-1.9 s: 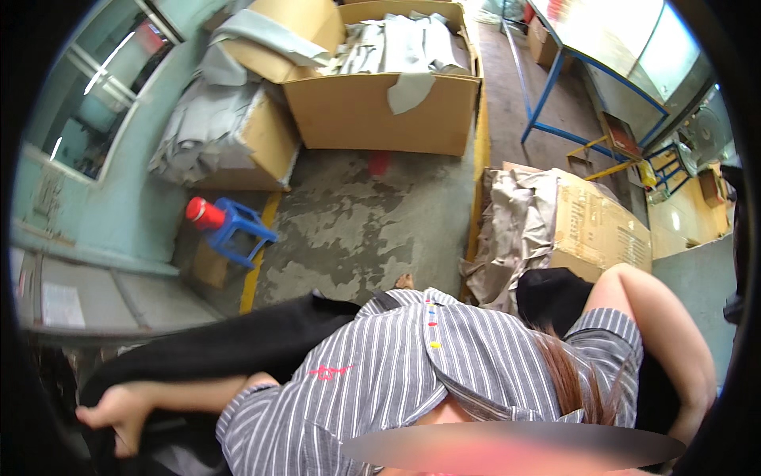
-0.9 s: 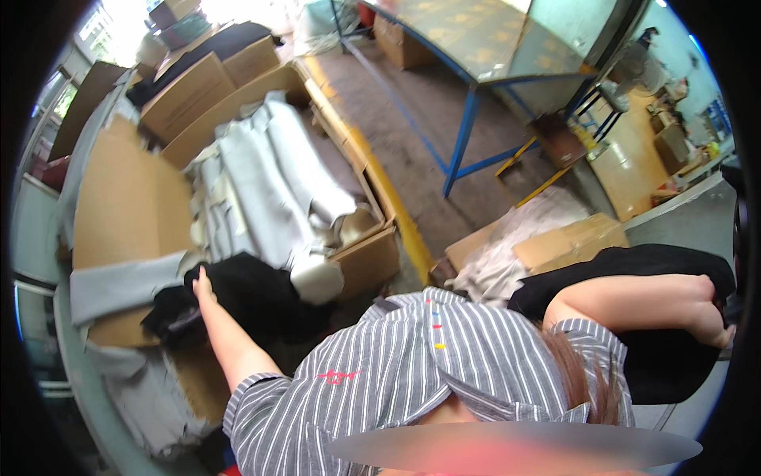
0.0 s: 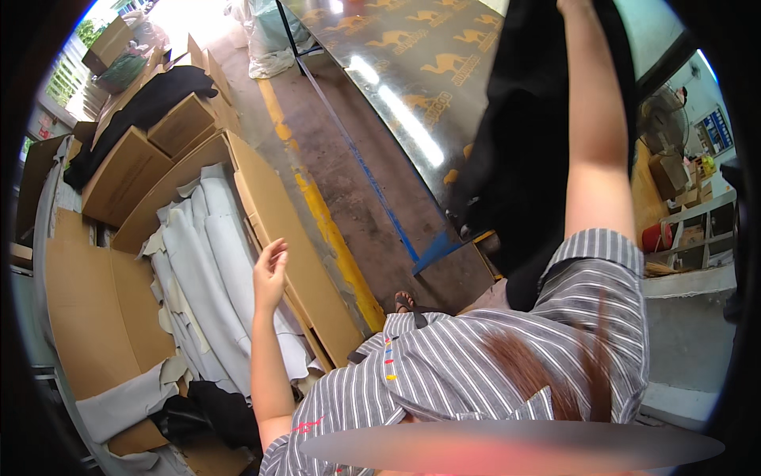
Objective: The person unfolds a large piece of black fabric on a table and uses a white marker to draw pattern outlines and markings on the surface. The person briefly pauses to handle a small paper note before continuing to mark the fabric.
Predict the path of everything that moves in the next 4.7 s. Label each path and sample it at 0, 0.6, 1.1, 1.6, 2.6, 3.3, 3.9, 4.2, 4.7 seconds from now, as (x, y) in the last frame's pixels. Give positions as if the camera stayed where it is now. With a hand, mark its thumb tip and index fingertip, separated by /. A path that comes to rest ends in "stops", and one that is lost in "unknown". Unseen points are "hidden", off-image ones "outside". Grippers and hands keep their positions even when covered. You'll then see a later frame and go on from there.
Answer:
large black leather sheet: (535, 143) (495, 128) (492, 147) (458, 157) (476, 129) (421, 111) (426, 111) (420, 101) (460, 101)
left hand: (283, 254)/(281, 241) (384, 119)/(382, 112) (445, 82)/(475, 67) (499, 98)/(505, 106) (413, 14)/(411, 17) (431, 11)/(431, 13) outside outside outside
right hand: outside (491, 130)/(517, 134) (469, 122)/(478, 124) (485, 155)/(525, 157) (526, 148)/(516, 160) (521, 104)/(506, 126) (504, 103)/(497, 120) (547, 160)/(548, 174) (664, 95)/(666, 104)

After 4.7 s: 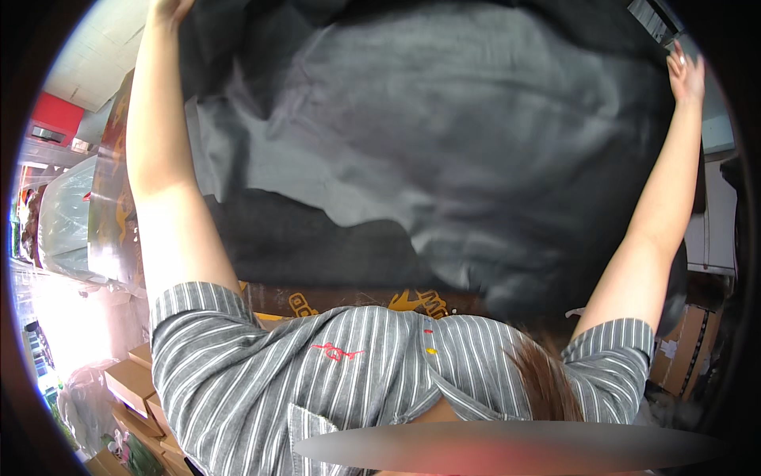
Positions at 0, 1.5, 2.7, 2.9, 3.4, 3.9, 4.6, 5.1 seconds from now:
large black leather sheet: (422, 149) (381, 167) (354, 191) stops
white marking chalk: (681, 57) (519, 210) (406, 187) (384, 182) (288, 174) (297, 144) (399, 126) (407, 182)
left hand: outside (216, 255)/(197, 253) (183, 300)/(186, 298) (155, 245)/(156, 242) (172, 216)/(152, 229) (172, 222)/(150, 232) (169, 217)/(149, 231) (171, 210)/(150, 225)
right hand: (681, 53)/(673, 48) (524, 212)/(527, 204) (409, 190)/(413, 189) (387, 185)/(389, 182) (287, 179)/(291, 173) (300, 145)/(304, 147) (402, 130)/(400, 131) (409, 189)/(408, 187)

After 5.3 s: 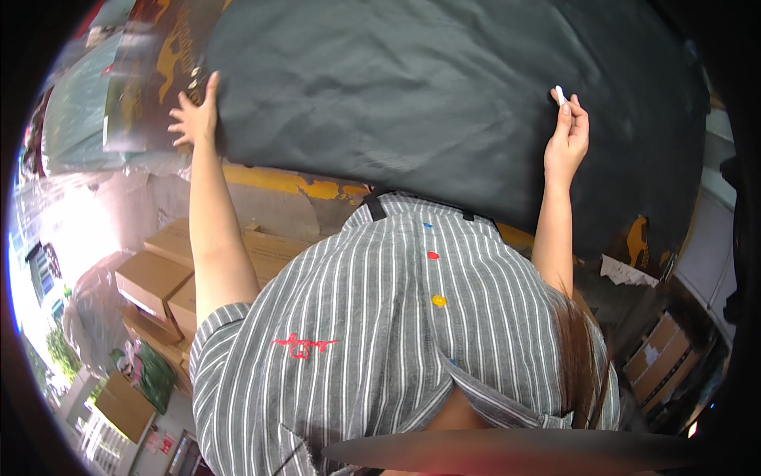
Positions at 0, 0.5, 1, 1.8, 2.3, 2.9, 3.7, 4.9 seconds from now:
large black leather sheet: (446, 71) (446, 71) (446, 71) (446, 71) (446, 71) (446, 71) (446, 71) (463, 78)
white marking chalk: (561, 96) (464, 69) (588, 119) (379, 62) (413, 64) (454, 175) (400, 145) (541, 99)
left hand: (218, 76)/(178, 94) (231, 74)/(184, 86) (307, 30)/(281, 6) (209, 93)/(177, 85) unknown
right hand: (565, 105)/(560, 103) (473, 79)/(475, 77) (590, 126)/(589, 121) (387, 66)/(392, 58) (413, 69)/(418, 65) (456, 176)/(460, 176) (409, 154)/(413, 144) (544, 107)/(542, 107)

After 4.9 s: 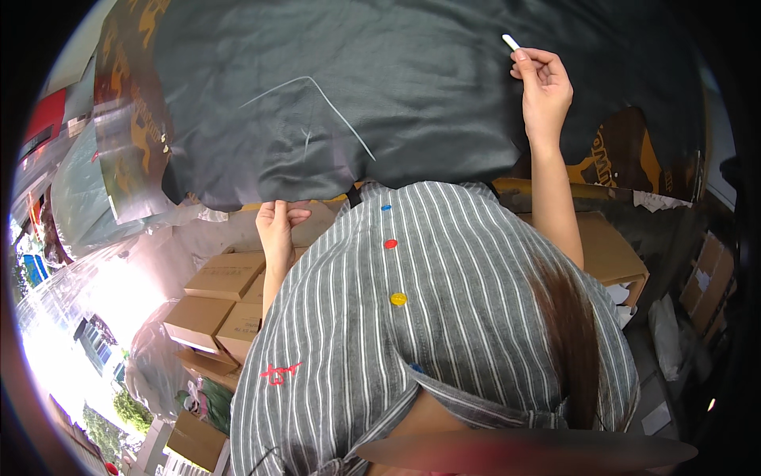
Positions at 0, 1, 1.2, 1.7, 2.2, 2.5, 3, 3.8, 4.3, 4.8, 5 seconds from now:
large black leather sheet: (410, 54) hidden hidden hidden hidden (419, 35) (431, 38) (414, 31) hidden hidden hidden
white marking chalk: (511, 44) (492, 23) (488, 23) (429, 46) (359, 123) (430, 52) (526, 72) (458, 86) (470, 85) (481, 89) (478, 83)
right hand: (517, 52)/(516, 52) (500, 32)/(492, 28) (491, 32)/(487, 28) (430, 59)/(438, 55) (369, 128)/(376, 124) (435, 60)/(443, 62) (530, 82)/(536, 83) (465, 94)/(470, 89) (476, 92)/(481, 88) (488, 93)/(493, 90) (485, 86)/(491, 85)

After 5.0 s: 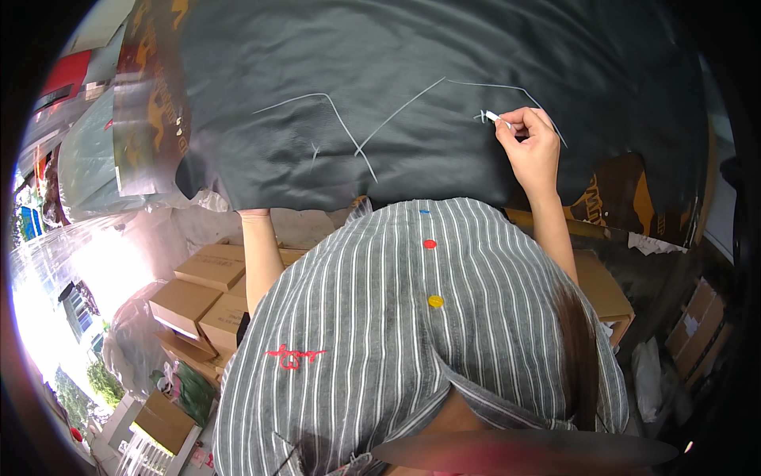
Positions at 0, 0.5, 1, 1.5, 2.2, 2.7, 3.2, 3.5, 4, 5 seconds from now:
large black leather sheet: hidden hidden (464, 45) (484, 69) (546, 87) (548, 84) (601, 94) (603, 90) (616, 83) (612, 106)
white marking chalk: (495, 118) (508, 124) (500, 138) (621, 141) (561, 140) (582, 172) (611, 142) (615, 125) (633, 177) (626, 98)
right hand: (501, 122)/(506, 122) (513, 125)/(517, 124) (506, 145)/(512, 143) (621, 151)/(624, 142) (566, 146)/(567, 137) (588, 183)/(587, 173) (616, 147)/(613, 140) (620, 131)/(618, 127) (637, 175)/(638, 170) (635, 103)/(630, 95)

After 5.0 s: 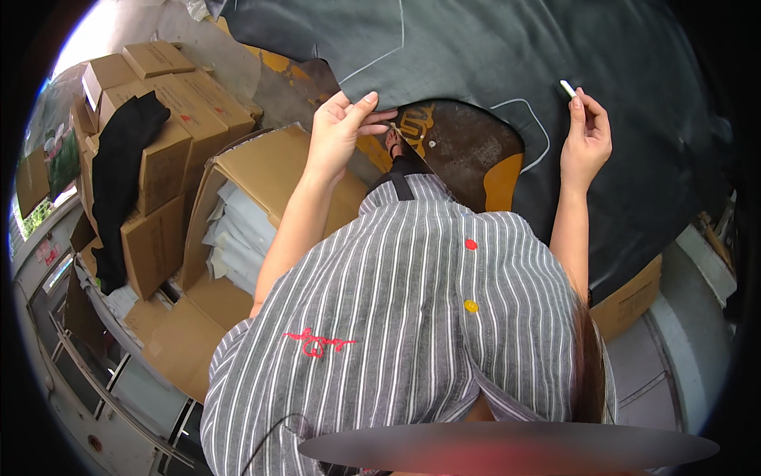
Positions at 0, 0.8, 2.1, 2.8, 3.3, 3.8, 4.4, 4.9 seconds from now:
large black leather sheet: (535, 65) (555, 78) hidden hidden hidden (561, 113) (614, 196) (633, 265)
white marking chalk: (568, 89) (447, 69) (600, 123) (563, 29) (566, 27) (597, 186) (573, 170) (591, 151)
left hand: (374, 91)/(380, 90) (372, 102)/(364, 118) unknown
right hand: (577, 100)/(577, 94) (456, 78)/(462, 79) (602, 122)/(604, 122) (574, 35)/(566, 29) (577, 39)/(572, 35) (605, 193)/(604, 186) (571, 173)/(573, 164) (591, 159)/(586, 151)

